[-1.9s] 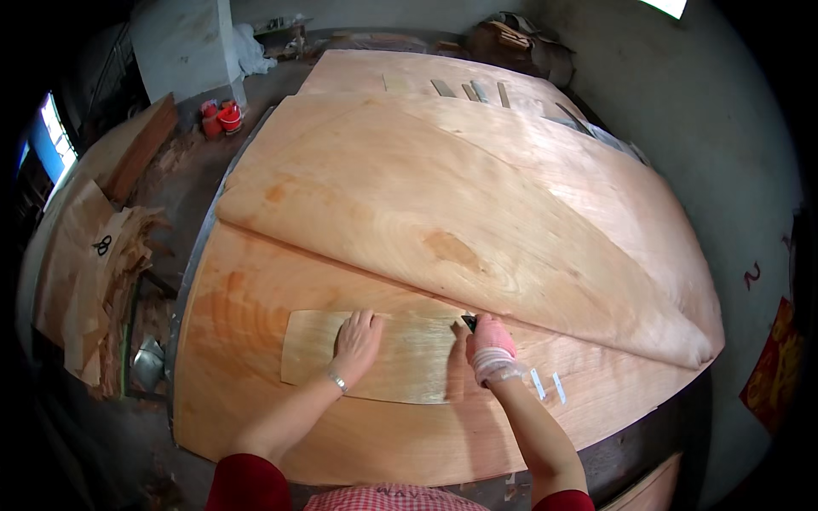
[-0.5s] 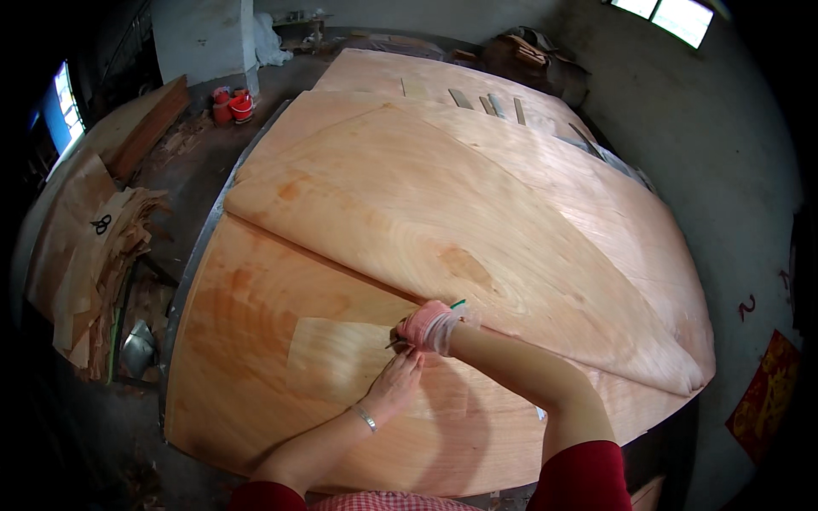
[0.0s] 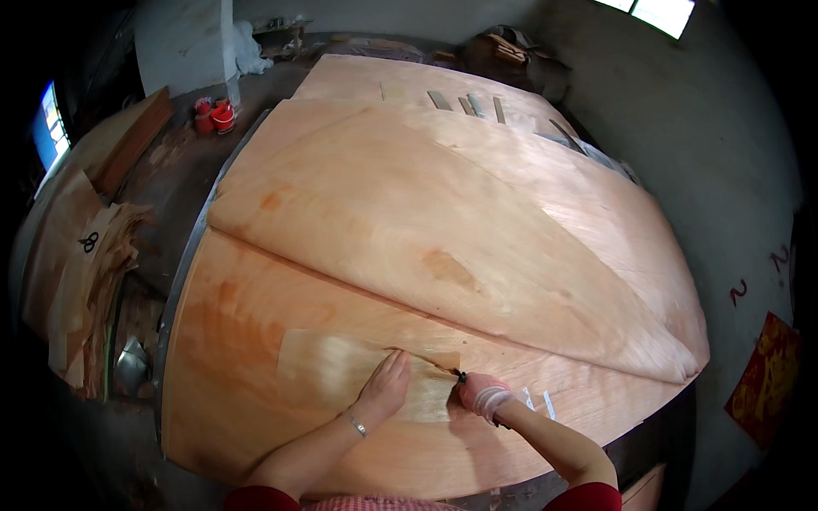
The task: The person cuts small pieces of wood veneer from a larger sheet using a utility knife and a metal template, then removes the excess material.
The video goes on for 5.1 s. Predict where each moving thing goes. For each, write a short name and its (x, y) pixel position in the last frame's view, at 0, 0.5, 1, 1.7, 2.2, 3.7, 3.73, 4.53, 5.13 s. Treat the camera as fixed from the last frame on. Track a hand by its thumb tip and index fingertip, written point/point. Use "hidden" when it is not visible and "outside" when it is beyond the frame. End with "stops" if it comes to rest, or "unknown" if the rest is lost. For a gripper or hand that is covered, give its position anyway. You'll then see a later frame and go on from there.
green and black utility knife: (461, 377) (444, 344) (467, 355) (441, 356) (445, 349) hidden hidden outside (472, 482)
pale rectangular veneer strip: (364, 377) (364, 377) (364, 377) (364, 376) (353, 385) (217, 338) stops
small leaf-shaped veneer patch: (427, 360) (427, 360) (427, 349) (411, 353) (407, 357) hidden hidden (422, 355) (422, 355)
left hand: (405, 376)/(408, 358) (404, 377)/(408, 357) (404, 376)/(409, 357) (385, 344)/(386, 326) (382, 359)/(376, 356) (475, 446)/(494, 435) (479, 455)/(499, 445) (638, 470)/(654, 424) (444, 460)/(448, 458)
right hand: (459, 380)/(466, 382) (445, 354)/(452, 349) (458, 366)/(458, 361) (435, 368)/(440, 333) (436, 366)/(442, 329) unknown

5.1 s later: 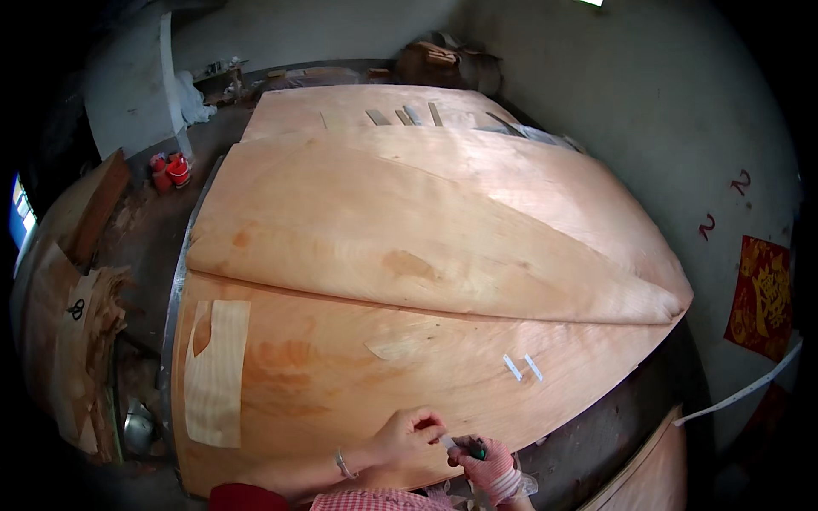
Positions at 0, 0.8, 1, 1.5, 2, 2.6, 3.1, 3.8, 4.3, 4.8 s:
green and black utility knife: (474, 448) (438, 349) (444, 351) (440, 353) (394, 348) (448, 408) (407, 443) (559, 465) (578, 476) (575, 427)
pale rectangular veneer strip: (217, 373) (217, 373) (217, 373) (217, 373) (217, 373) (217, 373) (244, 350) (554, 415) (588, 417) (593, 364)
large veneer sheet: (383, 396) (383, 396) (383, 396) (383, 396) (383, 396) (383, 396) (383, 396) (383, 396) (401, 407) (390, 352)
short white tape piece: (449, 442) (419, 344) (424, 352) (418, 341) (418, 341) (418, 341) (418, 341) (418, 341) (418, 341) hidden
white tape piece: hidden hidden hidden (419, 352) (374, 345) (377, 352) (377, 352) (377, 352) (377, 352) hidden
left hand: (442, 433)/(446, 431) (405, 352)/(413, 341) (407, 357)/(420, 347) (374, 362)/(388, 345) (360, 360)/(367, 342) (267, 375)/(249, 352) (262, 425)/(262, 424) (344, 491)/(340, 472) (335, 490)/(327, 486) (322, 320)/(316, 320)
right hand: (448, 453)/(452, 439) (420, 350)/(422, 359) (429, 362)/(436, 370) (424, 357)/(427, 366) (376, 353)/(382, 364) (430, 416)/(442, 423) (387, 449)/(390, 453) (551, 449)/(549, 441) (575, 455)/(572, 454) (571, 405)/(570, 401)

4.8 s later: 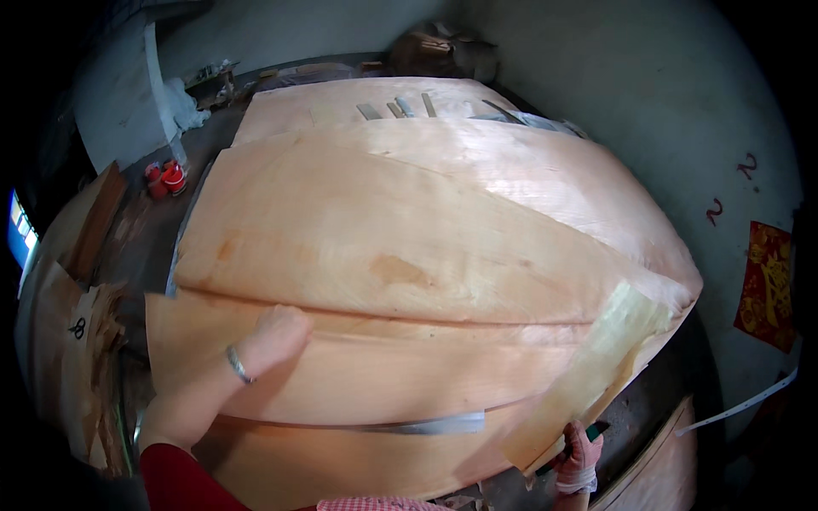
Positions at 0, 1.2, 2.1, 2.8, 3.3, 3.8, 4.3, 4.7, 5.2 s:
green and black utility knife: (578, 443) (485, 399) (586, 485) outside outside outside (607, 494) (504, 494) (438, 450)
pale rectangular veneer strip: (598, 374) (464, 249) stops
shiny metal plate: (428, 423) (389, 379) (502, 455) (573, 486) (571, 494) (558, 491) (534, 484) (454, 469) hidden
large veneer sheet: (377, 370) (405, 264) (403, 244) stops
large veneer sheet with knot hole: (371, 466) (371, 466) (371, 466) (371, 466) (433, 457) (462, 448) (466, 434) (455, 489) (406, 479)
left hand: (306, 337)/(300, 338) (349, 289)/(351, 276) outside/(447, 495) (371, 494)/(373, 472) (370, 490)/(364, 483) (353, 465)/(345, 466) (330, 457)/(325, 460) (357, 480)/(351, 487) (367, 502)/(367, 504)
right hand: (574, 421)/(573, 415) (465, 407)/(479, 412) (566, 487)/(571, 476) outside outside outside (595, 498)/(588, 488) (532, 456)/(515, 453) (474, 400)/(454, 397)

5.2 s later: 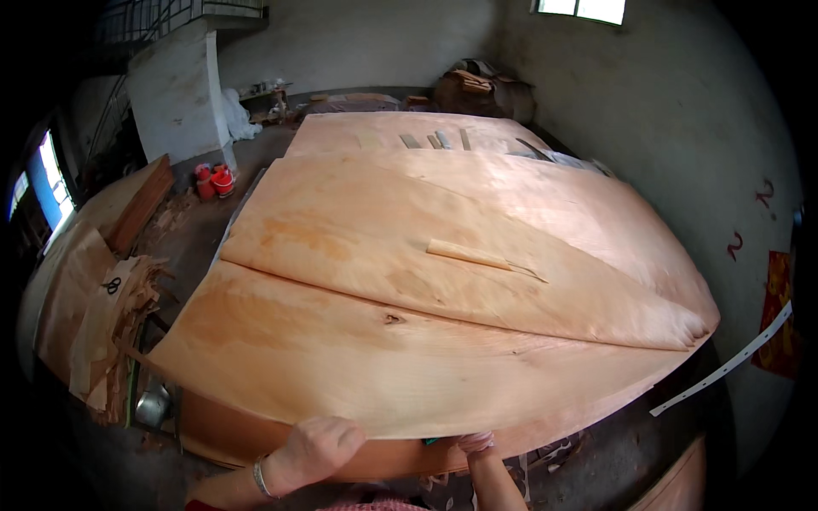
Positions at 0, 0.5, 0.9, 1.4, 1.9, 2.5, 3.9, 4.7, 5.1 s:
green and black utility knife: (435, 441) (470, 476) (525, 359) (480, 251) (480, 330) (501, 337) (446, 215) (451, 190) (445, 201)
pale rectangular veneer strip: (481, 258) (481, 258) (481, 258) (480, 255) (466, 296) (409, 371) (359, 354) stops
large veneer sheet: (428, 255) (428, 255) (428, 255) (428, 255) (428, 255) (428, 255) (428, 255) (389, 242) (386, 241)
large veneer sheet with knot hole: (390, 373) (385, 372) (294, 280) stops
left hand: (354, 439)/(353, 439) (358, 462)/(351, 460) (388, 341)/(393, 303) (396, 299)/(400, 262) (385, 305)/(397, 313) (337, 367)/(333, 367) (364, 348)/(363, 336) (367, 352)/(365, 342) (367, 352)/(364, 345)
right hand: (475, 395)/(458, 392) (497, 421)/(483, 422) (510, 358)/(509, 362) (472, 251)/(472, 246) (456, 333)/(451, 319) (484, 344)/(492, 330) (445, 220)/(449, 211) (449, 196)/(455, 197) (444, 208)/(451, 211)

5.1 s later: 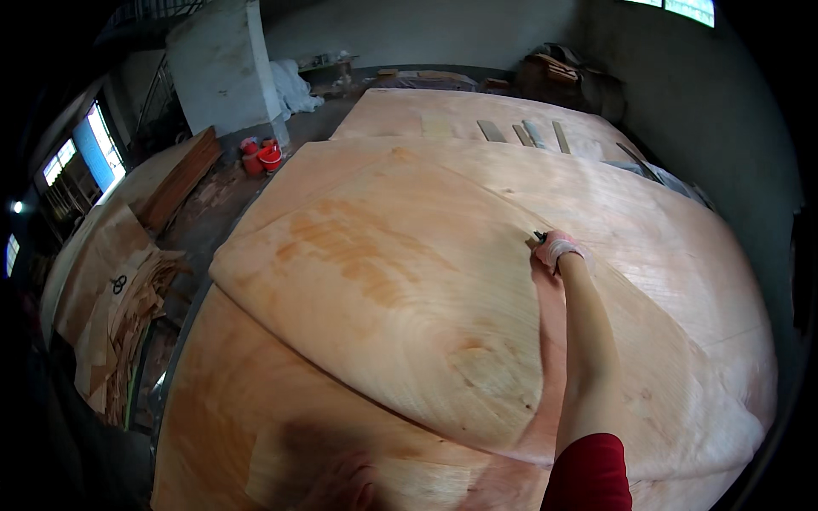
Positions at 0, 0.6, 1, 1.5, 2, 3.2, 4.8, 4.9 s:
green and black utility knife: (541, 238) (555, 214) (576, 221) (460, 452) (486, 480) (415, 487) (457, 468) (456, 476)
pale rectangular veneer strip: (360, 478) (360, 478) (360, 478) (360, 480) (364, 504) (366, 474) (354, 475) (354, 475)
large veneer sheet: (441, 300) (445, 291) (500, 284) stops
left hand: (373, 488)/(370, 478) (369, 484)/(370, 471) (363, 486)/(366, 472) (381, 468)/(381, 448) (375, 479)/(367, 474) (377, 464)/(380, 441) (413, 495)/(424, 477) (413, 496)/(425, 477)
right hand: (537, 250)/(547, 255) (553, 228)/(558, 225) (563, 235)/(566, 224) (457, 460)/(461, 443) (478, 490)/(484, 480) (409, 500)/(432, 500) (456, 477)/(463, 465) (455, 484)/(460, 470)

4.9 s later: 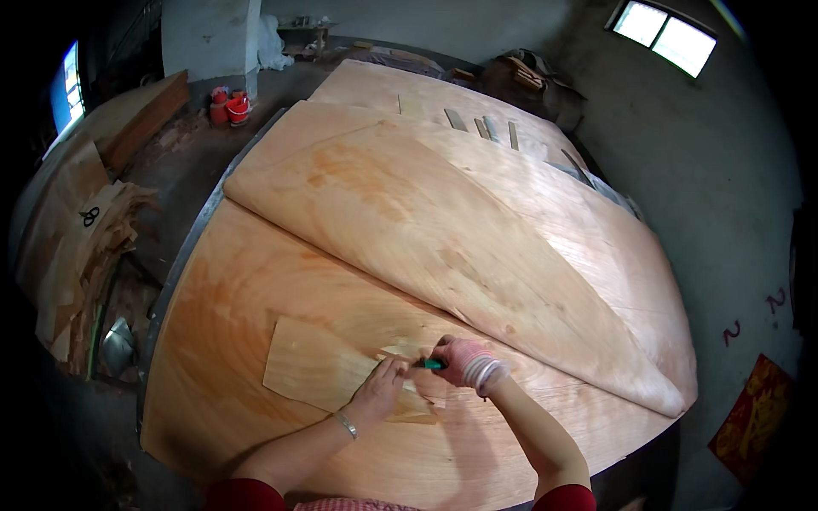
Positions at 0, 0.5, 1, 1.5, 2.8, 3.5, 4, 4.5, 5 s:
green and black utility knife: (431, 364) (429, 355) (431, 344) (442, 357) outside (466, 406) (445, 368) (465, 368) (420, 349)
pale rectangular veneer strip: (348, 372) (349, 369) (263, 340) (256, 343) stops
white tape piece: hidden hidden hidden hidden outside (447, 400) (428, 366) (423, 362) (404, 351)
left hand: (397, 385)/(404, 370) (384, 357)/(392, 339) (294, 308)/(298, 303) (398, 369)/(397, 368) (577, 489)/(588, 458) (412, 368)/(417, 363) (413, 371)/(428, 361) (411, 373)/(426, 367) (397, 357)/(398, 345)
right hand: (432, 368)/(432, 360) (418, 360)/(428, 356) (421, 354)/(424, 355) (426, 361)/(425, 356) outside/(572, 501) (448, 410)/(446, 416) (424, 367)/(424, 376) (464, 383)/(467, 386) (400, 356)/(407, 367)

